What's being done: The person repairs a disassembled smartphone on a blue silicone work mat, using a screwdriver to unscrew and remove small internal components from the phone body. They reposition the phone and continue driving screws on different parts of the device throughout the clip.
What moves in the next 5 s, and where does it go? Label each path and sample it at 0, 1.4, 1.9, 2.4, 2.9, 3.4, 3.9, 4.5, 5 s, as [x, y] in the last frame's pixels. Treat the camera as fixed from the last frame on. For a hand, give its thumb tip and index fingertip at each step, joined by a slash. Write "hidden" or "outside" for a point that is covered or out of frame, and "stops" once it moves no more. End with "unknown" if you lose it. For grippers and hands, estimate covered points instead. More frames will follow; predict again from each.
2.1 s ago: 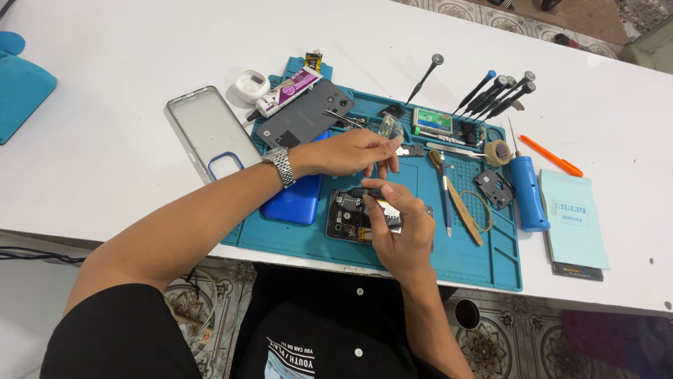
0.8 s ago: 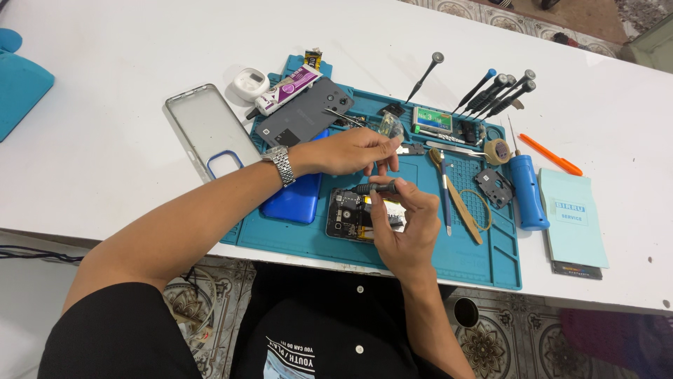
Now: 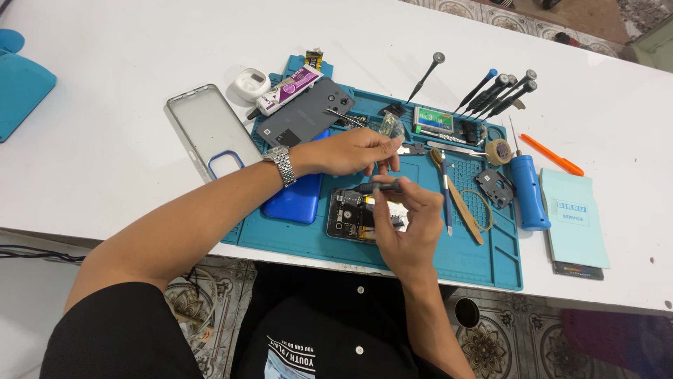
dark gray precision screwdriver: [375, 187] [433, 178] [429, 179] [373, 191] stops
right hand: [376, 194]/[402, 180] [435, 186]/[471, 190] [432, 186]/[467, 185] [376, 197]/[401, 182] [375, 194]/[399, 178] stops

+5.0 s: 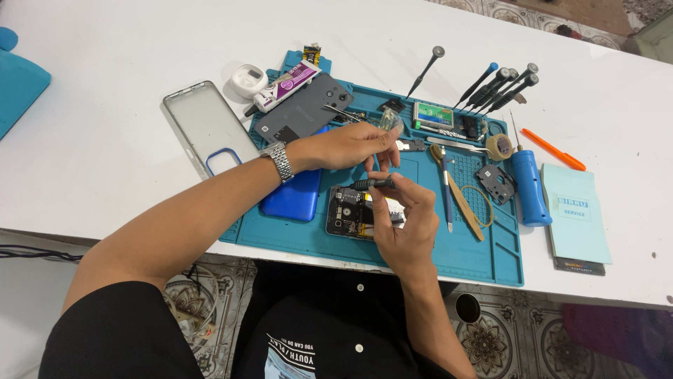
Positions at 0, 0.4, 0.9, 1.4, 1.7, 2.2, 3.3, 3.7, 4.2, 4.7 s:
dark gray precision screwdriver: [368, 184] [369, 185] [368, 189] [378, 193] [375, 197] [371, 203] [370, 197] stops
right hand: [373, 191]/[395, 175] [374, 191]/[397, 175] [371, 196]/[391, 185] [375, 198]/[401, 185] [374, 201]/[397, 186] [365, 205]/[384, 186] [367, 202]/[387, 185] stops

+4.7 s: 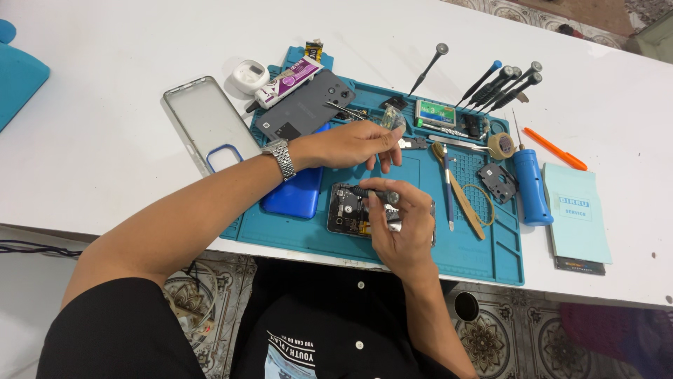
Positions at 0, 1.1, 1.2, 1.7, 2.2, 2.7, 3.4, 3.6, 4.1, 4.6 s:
dark gray precision screwdriver: [373, 194] [405, 182] [382, 193] [434, 180] stops
left hand: [402, 132]/[392, 168] [401, 132]/[390, 172] [402, 132]/[392, 171] [403, 144]/[392, 174] [403, 156]/[389, 171] [401, 158]/[390, 173] [402, 155]/[389, 174] [403, 155]/[388, 173] [400, 160]/[387, 177] [403, 155]/[399, 171]
right hand: [370, 197]/[390, 179] [405, 186]/[430, 178] [383, 196]/[409, 182] [439, 183]/[464, 181] [438, 184]/[463, 181] [443, 187]/[471, 187] [439, 184]/[467, 183] stops

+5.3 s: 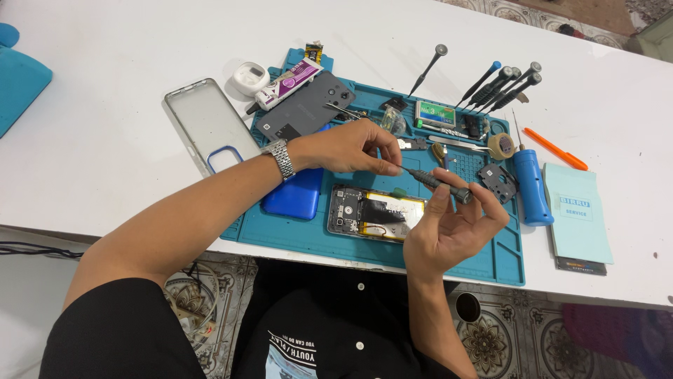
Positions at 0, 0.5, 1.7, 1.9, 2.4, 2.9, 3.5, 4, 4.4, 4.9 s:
dark gray precision screwdriver: [436, 184] [433, 185] [431, 184] [432, 184] [431, 185] [431, 184] [434, 197] [422, 189] [424, 178] [431, 181]
left hand: [398, 178]/[394, 176] [394, 183]/[389, 178] [394, 185]/[385, 178] [395, 186]/[386, 178] [394, 184]/[385, 178] [393, 185]/[386, 178] [396, 182]/[387, 177] [396, 182]/[383, 175] [393, 181]/[384, 175] [389, 191]/[380, 185]
right hand: [441, 189]/[470, 188] [438, 188]/[466, 185] [437, 189]/[466, 183] [438, 188]/[466, 184] [438, 188]/[466, 182] [435, 186]/[464, 182] [444, 191]/[460, 191] [422, 178]/[445, 182] [414, 177]/[449, 164] [416, 180]/[459, 179]

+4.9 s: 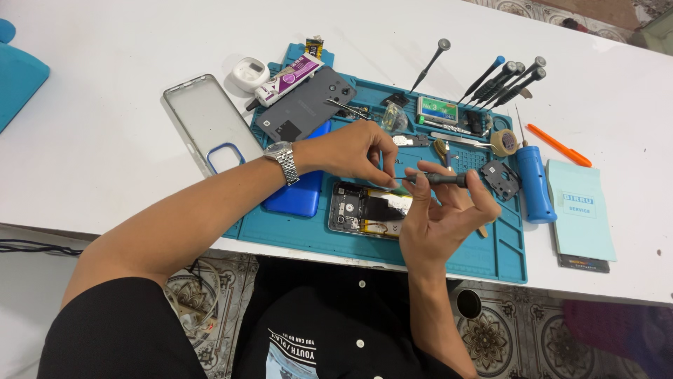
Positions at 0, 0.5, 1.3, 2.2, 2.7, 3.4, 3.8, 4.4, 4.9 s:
dark gray precision screwdriver: [433, 179] [431, 178] [430, 180] [364, 182] [365, 182] [442, 189] [446, 192] [442, 194] [439, 194]
left hand: [391, 189]/[382, 183] [391, 192]/[383, 184] [404, 135]/[411, 162] [395, 109]/[399, 158] [395, 109]/[398, 158] [393, 184]/[390, 182] [392, 172]/[389, 179] [387, 181]/[379, 187] [387, 184]/[378, 190]
right hand: [419, 178]/[462, 177] [417, 178]/[460, 175] [419, 178]/[462, 173] [357, 185]/[383, 173] [357, 187]/[383, 172] [428, 186]/[474, 193] [432, 191]/[482, 199] [428, 193]/[481, 201] [425, 193]/[476, 202]

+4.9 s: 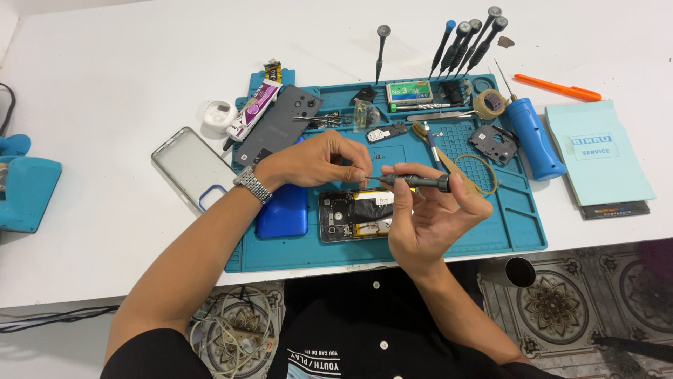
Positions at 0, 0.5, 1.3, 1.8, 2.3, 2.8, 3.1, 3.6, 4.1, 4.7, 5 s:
dark gray precision screwdriver: [409, 181] [409, 182] [385, 180] [348, 185] [333, 187] [382, 168] [415, 158] [418, 164] [412, 168] stops
left hand: [365, 181]/[362, 187] [365, 178]/[362, 186] [361, 128]/[377, 158] [358, 123]/[377, 158] [359, 120]/[376, 158] [365, 132]/[375, 163] [369, 165]/[376, 169] [365, 167]/[361, 171] [359, 163]/[359, 177] [363, 166]/[360, 179] [360, 164]/[379, 166]
right hand: [399, 182]/[444, 181] [399, 181]/[445, 180] [376, 185]/[417, 167] [348, 190]/[363, 170] [342, 193]/[347, 176] [381, 180]/[410, 160] [420, 166]/[453, 157] [424, 172]/[463, 164] [414, 176]/[454, 169] [411, 177]/[448, 166] [409, 178]/[448, 164]

